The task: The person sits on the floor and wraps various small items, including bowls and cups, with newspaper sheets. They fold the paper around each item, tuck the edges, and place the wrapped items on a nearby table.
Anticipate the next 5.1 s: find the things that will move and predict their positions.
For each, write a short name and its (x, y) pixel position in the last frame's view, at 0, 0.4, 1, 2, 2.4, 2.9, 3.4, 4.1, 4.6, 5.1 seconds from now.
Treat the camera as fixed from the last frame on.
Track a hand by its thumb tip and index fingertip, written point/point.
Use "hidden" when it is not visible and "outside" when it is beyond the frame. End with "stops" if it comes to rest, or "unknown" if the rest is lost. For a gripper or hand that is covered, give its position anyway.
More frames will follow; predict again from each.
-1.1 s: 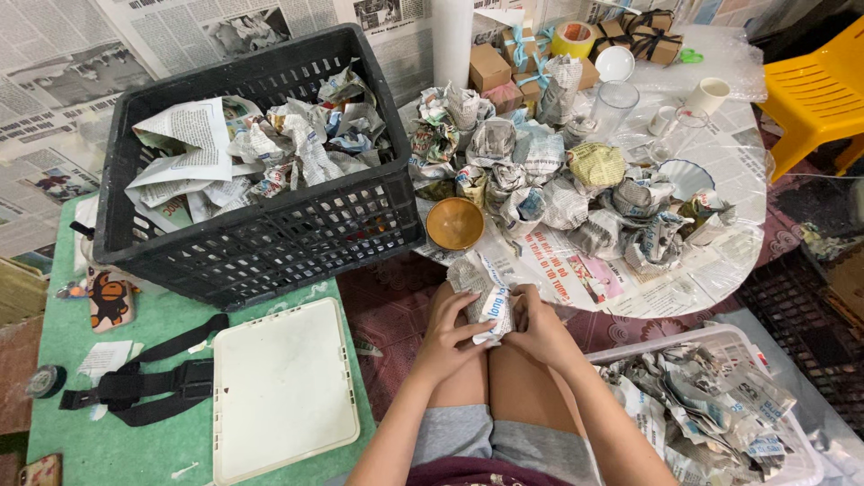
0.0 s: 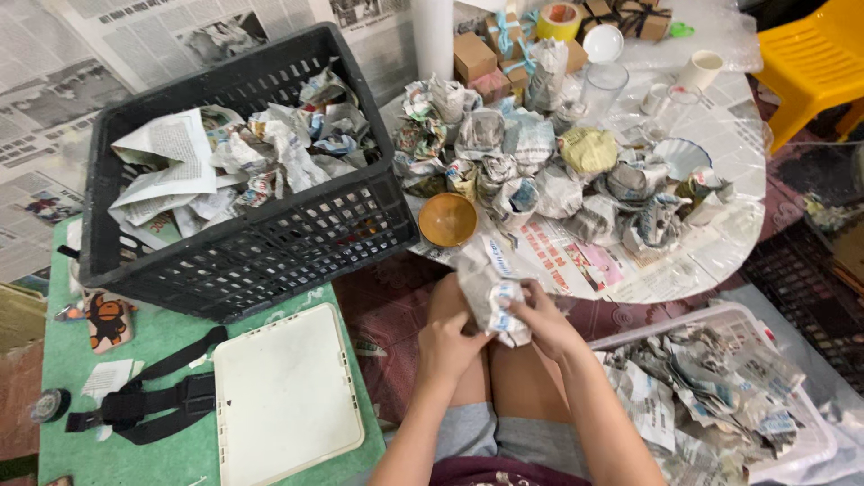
newspaper sheet wrapped around a small item: (497, 297) (556, 280) (562, 250) (558, 253) (555, 244) (548, 239) (540, 232) (547, 236) (548, 238) (541, 230)
left hand: (493, 328)/(468, 324) (536, 321)/(523, 286) (532, 258)/(536, 253) (524, 243)/(530, 245) (521, 246)/(526, 237) (526, 269)/(522, 235) (529, 239)/(527, 221) (528, 247)/(538, 240) (532, 240)/(537, 238) (513, 234)/(510, 221)
right hand: (509, 301)/(509, 287) (564, 283)/(548, 277) (548, 259)/(558, 248) (542, 267)/(564, 250) (535, 253)/(567, 230) (526, 264)/(564, 233) (541, 248)/(558, 226) (552, 245)/(558, 237) (545, 262)/(548, 242) (543, 257)/(548, 235)

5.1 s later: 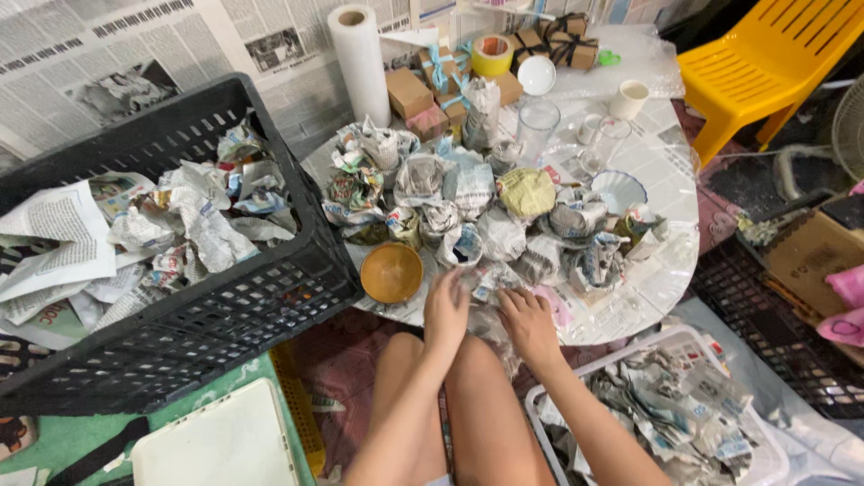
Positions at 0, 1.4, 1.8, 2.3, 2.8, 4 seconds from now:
left hand: (464, 293)/(459, 277) (478, 291)/(475, 277) (478, 289)/(473, 284) (482, 289)/(474, 281) (486, 288)/(488, 272) (480, 285)/(482, 277)
right hand: (498, 314)/(500, 291) (486, 313)/(490, 289) (498, 312)/(489, 287) (499, 309)/(493, 286) (499, 314)/(497, 292) (486, 262)/(487, 285)

